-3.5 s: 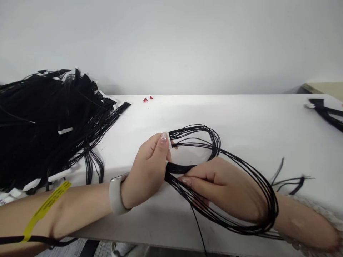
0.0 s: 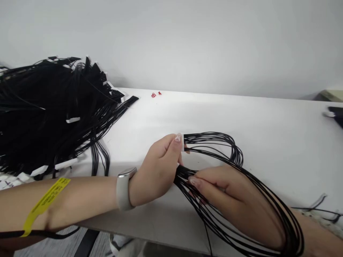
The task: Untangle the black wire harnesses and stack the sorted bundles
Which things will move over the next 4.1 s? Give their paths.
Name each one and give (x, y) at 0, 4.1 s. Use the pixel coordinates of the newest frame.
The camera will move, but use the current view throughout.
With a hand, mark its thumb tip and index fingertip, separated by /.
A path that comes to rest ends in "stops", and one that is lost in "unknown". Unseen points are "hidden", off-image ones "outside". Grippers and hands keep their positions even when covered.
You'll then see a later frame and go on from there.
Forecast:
looped black wire harness with white connector: (228, 175) (205, 150)
left hand: (182, 135)/(179, 159) (162, 126)/(169, 135)
right hand: (194, 184)/(212, 202) (288, 219)/(282, 219)

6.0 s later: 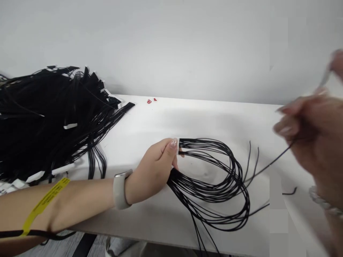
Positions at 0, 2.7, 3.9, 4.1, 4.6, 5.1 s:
looped black wire harness with white connector: (210, 182) (200, 191) (210, 183) (209, 185) (207, 185) (210, 186)
left hand: (177, 141)/(174, 163) (171, 146)/(177, 153) (177, 138)/(174, 160) (177, 139)/(174, 161) stops

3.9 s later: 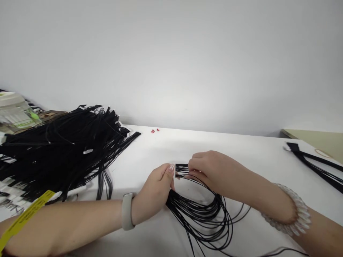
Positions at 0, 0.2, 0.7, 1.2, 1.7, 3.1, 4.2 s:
looped black wire harness with white connector: (201, 206) (201, 207) (200, 208) (202, 210) (200, 208) (197, 182) (201, 187)
left hand: (174, 165)/(172, 184) (174, 165)/(172, 185) (174, 166)/(172, 185) (176, 167)/(173, 186) (175, 167)/(172, 185) (164, 157)/(165, 175) (167, 160)/(168, 179)
right hand: (192, 173)/(204, 180) (194, 175)/(199, 180) (202, 179)/(197, 181) (197, 178)/(194, 181) (199, 178)/(198, 182) (198, 194)/(215, 205) (230, 156)/(230, 156)

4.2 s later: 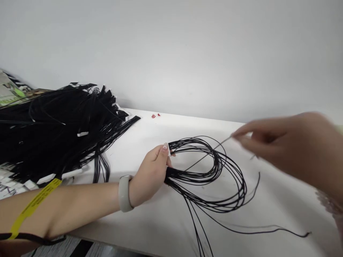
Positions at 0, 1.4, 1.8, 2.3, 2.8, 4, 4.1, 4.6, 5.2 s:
looped black wire harness with white connector: (205, 175) (202, 203) (201, 204) (197, 206) (200, 206) (202, 182) (202, 181) (202, 182) (202, 185)
left hand: (167, 146)/(168, 165) (177, 156)/(172, 177) (179, 158)/(172, 178) (179, 158)/(174, 178) (180, 157)/(175, 178) (168, 146)/(168, 165) (169, 147)/(168, 165) stops
right hand: (240, 143)/(240, 143) (196, 170)/(200, 175) (199, 170)/(203, 176) (196, 174)/(199, 182) (202, 170)/(201, 179) (188, 196)/(202, 207) (183, 195)/(190, 206) (192, 204)/(194, 205) (188, 198)/(188, 209)

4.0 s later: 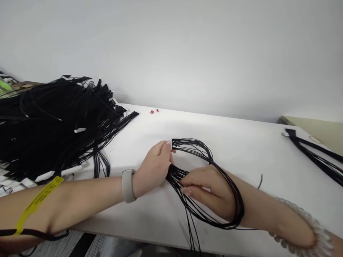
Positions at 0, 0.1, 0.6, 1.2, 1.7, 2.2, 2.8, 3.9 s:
looped black wire harness with white connector: (205, 175) (204, 174) (205, 175) (204, 178) (208, 176) (206, 180) (204, 185) (208, 201)
left hand: (171, 141)/(170, 160) (171, 142)/(170, 160) (171, 142)/(170, 160) (173, 143)/(171, 160) (173, 145)/(172, 162) (175, 146)/(174, 164) (181, 150)/(178, 168) (185, 162)/(176, 175)
right hand: (192, 189)/(205, 198) (186, 188)/(193, 197) (195, 196)/(196, 197) (190, 191)/(190, 200) (188, 185)/(192, 197) (260, 128)/(257, 123) (199, 157)/(194, 153) (192, 165)/(205, 169)

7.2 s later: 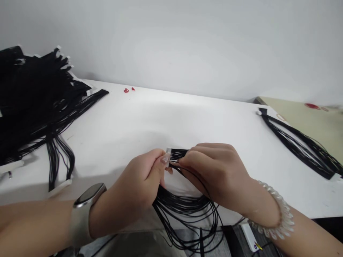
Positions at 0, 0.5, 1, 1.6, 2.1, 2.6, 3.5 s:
looped black wire harness with white connector: (189, 200) (190, 200) (197, 168) (197, 169) (200, 169) (195, 165) (197, 166)
left hand: (170, 156)/(160, 177) (168, 150)/(161, 170) (153, 134)/(152, 156) (155, 135)/(155, 159) (154, 133)/(155, 155) stops
right hand: (184, 167)/(183, 168) (187, 169)/(196, 160) (191, 194)/(195, 197) (176, 185)/(193, 196) (196, 197)/(191, 198) unknown

